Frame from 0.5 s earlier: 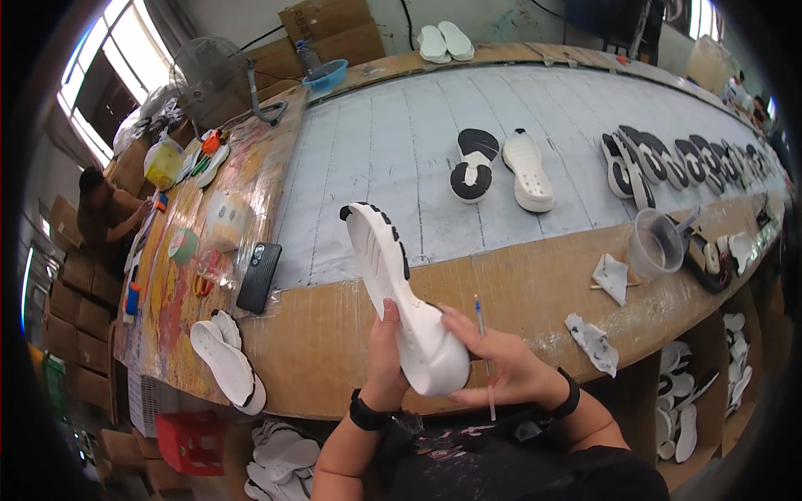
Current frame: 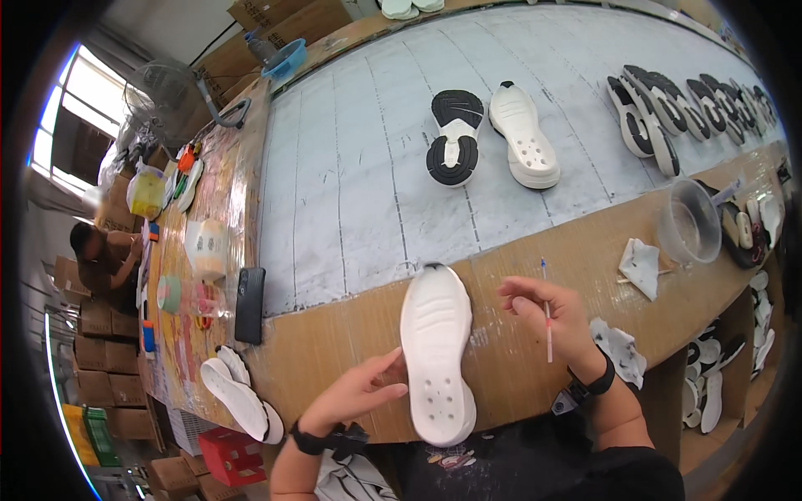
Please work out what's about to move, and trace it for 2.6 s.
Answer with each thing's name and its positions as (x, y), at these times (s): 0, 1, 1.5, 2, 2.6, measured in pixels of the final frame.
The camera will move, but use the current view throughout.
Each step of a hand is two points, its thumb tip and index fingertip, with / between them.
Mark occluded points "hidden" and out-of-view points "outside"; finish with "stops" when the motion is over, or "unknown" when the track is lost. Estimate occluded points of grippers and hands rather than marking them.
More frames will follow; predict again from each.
white shoe sole with black tread: (437, 351) (433, 388) stops
white shoe sole with black tread: (455, 135) (444, 264) (447, 331) (404, 357) (443, 355)
thin pen refill with blue tip: (548, 313) (530, 378) (515, 407) (495, 439) (552, 333)
left hand: (404, 389)/(404, 349) (437, 356)/(415, 291) (323, 323)/(365, 302) (389, 375)/(415, 350) (425, 375)/(427, 344)
right hand: (514, 306)/(506, 284) (500, 357)/(508, 300) (513, 399)/(514, 352) (455, 442)/(443, 400) (524, 323)/(517, 305)

